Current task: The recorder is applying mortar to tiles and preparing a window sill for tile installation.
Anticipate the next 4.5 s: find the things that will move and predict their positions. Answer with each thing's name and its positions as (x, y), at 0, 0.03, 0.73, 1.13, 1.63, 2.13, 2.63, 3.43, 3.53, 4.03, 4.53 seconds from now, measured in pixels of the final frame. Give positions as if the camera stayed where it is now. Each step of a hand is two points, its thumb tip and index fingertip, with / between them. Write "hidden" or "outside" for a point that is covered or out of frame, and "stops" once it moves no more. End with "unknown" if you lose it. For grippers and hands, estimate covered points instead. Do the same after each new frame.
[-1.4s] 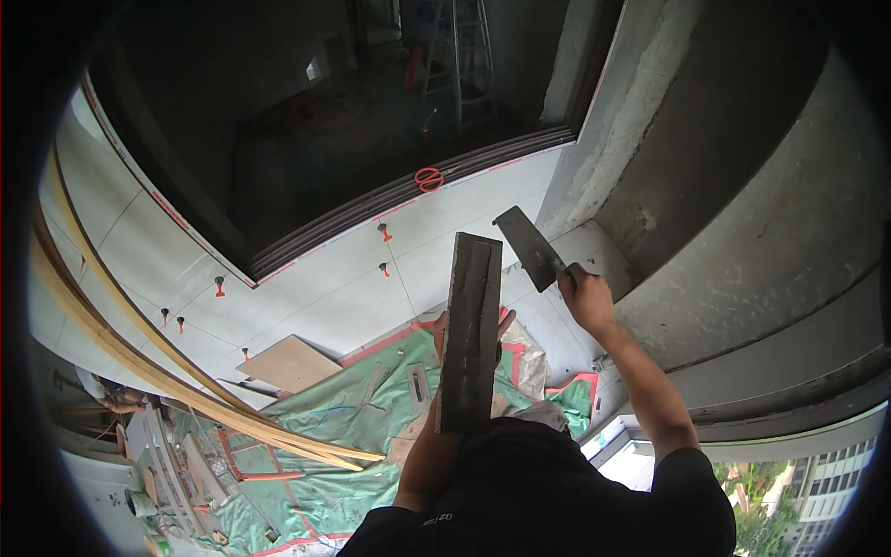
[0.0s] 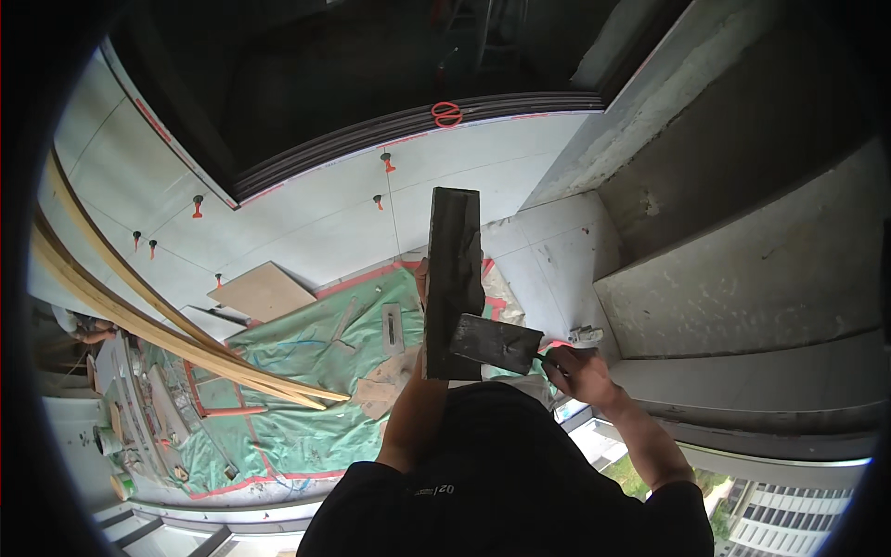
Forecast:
long narrow mortar-coated tile: (454, 283) (456, 283) (457, 273) (459, 274) (458, 283) (461, 300) (425, 321) (428, 333) (426, 336) (416, 324) (416, 346)
flat-bladed mortar trowel: (504, 345) (500, 340) (509, 328) (511, 373) (508, 350) (504, 240) (452, 326) (470, 317) (476, 330) (483, 306) (456, 302)
left hand: (429, 259)/(456, 243) (431, 260)/(457, 244) (433, 256)/(443, 238) (428, 253)/(444, 237) (434, 267)/(451, 255) (444, 275)/(454, 253) (405, 293)/(432, 278) (419, 329)/(424, 323) (417, 332)/(422, 327) (405, 325)/(420, 319) (398, 348)/(421, 338)
right hand: (550, 363)/(554, 358) (544, 359)/(548, 352) (550, 361)/(551, 366) (555, 393)/(560, 390) (556, 371)/(563, 361) (537, 262)/(548, 258) (498, 333)/(506, 323) (479, 332)/(488, 338) (486, 341)/(494, 347) (496, 317)/(505, 317) (471, 310)/(474, 306)

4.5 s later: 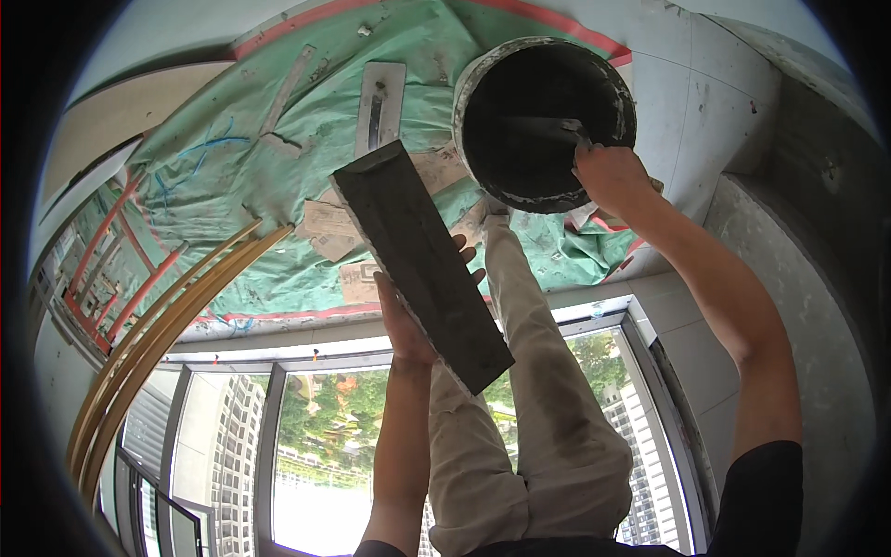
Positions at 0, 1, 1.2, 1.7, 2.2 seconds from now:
long narrow mortar-coated tile: (422, 265) (445, 236) (466, 224) (433, 249) (433, 246)
flat-bladed mortar trowel: (551, 131) (693, 258) (489, 228) (570, 155) (556, 138)
left hand: (370, 274)/(439, 232) (395, 234)/(460, 204) (418, 224)/(484, 194) (385, 249)/(445, 215) (391, 243)/(446, 212)
right hand: (579, 171)/(590, 163) (569, 379)/(577, 350) (483, 314)/(494, 299) (599, 214)/(615, 208) (540, 171)/(555, 170)

